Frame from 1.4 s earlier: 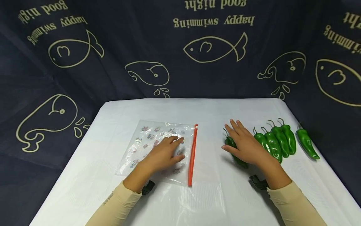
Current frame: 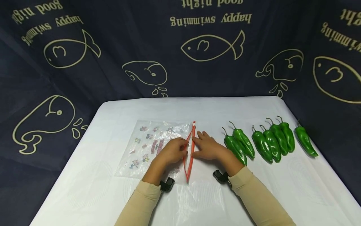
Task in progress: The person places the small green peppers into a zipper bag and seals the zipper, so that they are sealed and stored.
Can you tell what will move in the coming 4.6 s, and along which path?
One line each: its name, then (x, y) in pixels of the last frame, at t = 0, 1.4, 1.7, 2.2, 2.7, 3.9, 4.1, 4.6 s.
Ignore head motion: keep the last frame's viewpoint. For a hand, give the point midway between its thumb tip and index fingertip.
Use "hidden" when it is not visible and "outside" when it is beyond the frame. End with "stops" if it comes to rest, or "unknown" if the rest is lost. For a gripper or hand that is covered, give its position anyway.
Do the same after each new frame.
left hand: (188, 148) (173, 135) (171, 138) (172, 137) (177, 139) stops
right hand: (193, 146) (192, 146) (192, 146) (193, 146) (197, 138) (232, 139) (233, 140) (231, 144)

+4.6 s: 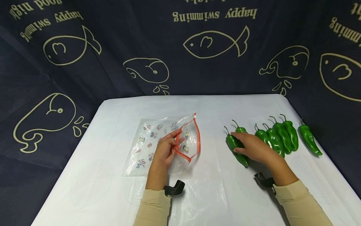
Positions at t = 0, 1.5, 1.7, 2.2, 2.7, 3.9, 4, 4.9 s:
small green pepper: (236, 150) (217, 139) (213, 137) (201, 131) (193, 136) (191, 144) stops
right hand: (234, 142) (216, 132) (212, 130) (201, 125) (194, 129) (191, 137) (190, 138) (221, 128)

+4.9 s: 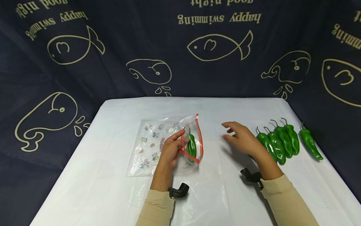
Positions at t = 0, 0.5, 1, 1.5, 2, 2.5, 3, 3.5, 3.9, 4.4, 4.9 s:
small green pepper: (249, 143) (249, 143) (250, 148) (249, 148) (245, 147) (234, 142) (216, 139) (202, 136) (198, 137) (196, 141) (195, 145)
right hand: (223, 130) (245, 134) (246, 137) (246, 137) (243, 136) (233, 132) (215, 129) (202, 127) (199, 128) (197, 133) (196, 137)

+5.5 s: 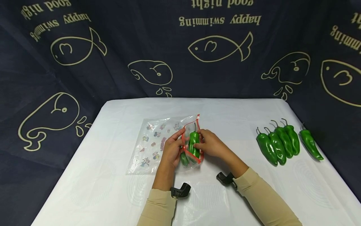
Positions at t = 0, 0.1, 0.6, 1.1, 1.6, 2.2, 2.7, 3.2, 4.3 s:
small green pepper: (194, 146) (193, 146) (192, 146) (190, 147) (187, 150) (185, 153) stops
right hand: (196, 140) (196, 138) (196, 138) (196, 138) (195, 140) (203, 138) (226, 134) (249, 134) (265, 138)

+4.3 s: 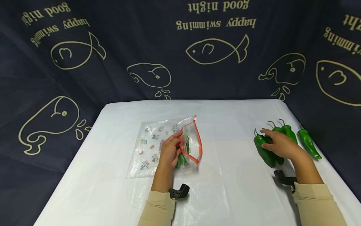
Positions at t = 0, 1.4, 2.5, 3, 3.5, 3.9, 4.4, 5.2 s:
small green pepper: (264, 150) (250, 142) (205, 136) (195, 142) (192, 146) (192, 147) stops
right hand: (263, 139) (249, 134) (206, 127) (197, 133) (195, 139) stops

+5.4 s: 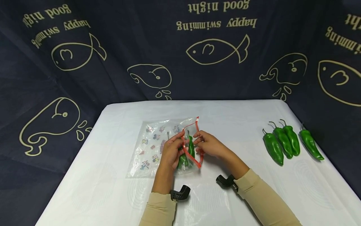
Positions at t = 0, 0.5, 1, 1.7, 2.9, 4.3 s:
small green pepper: (191, 149) (184, 155) stops
right hand: (196, 142) (195, 140) (194, 142) (214, 133) (264, 131) (272, 142)

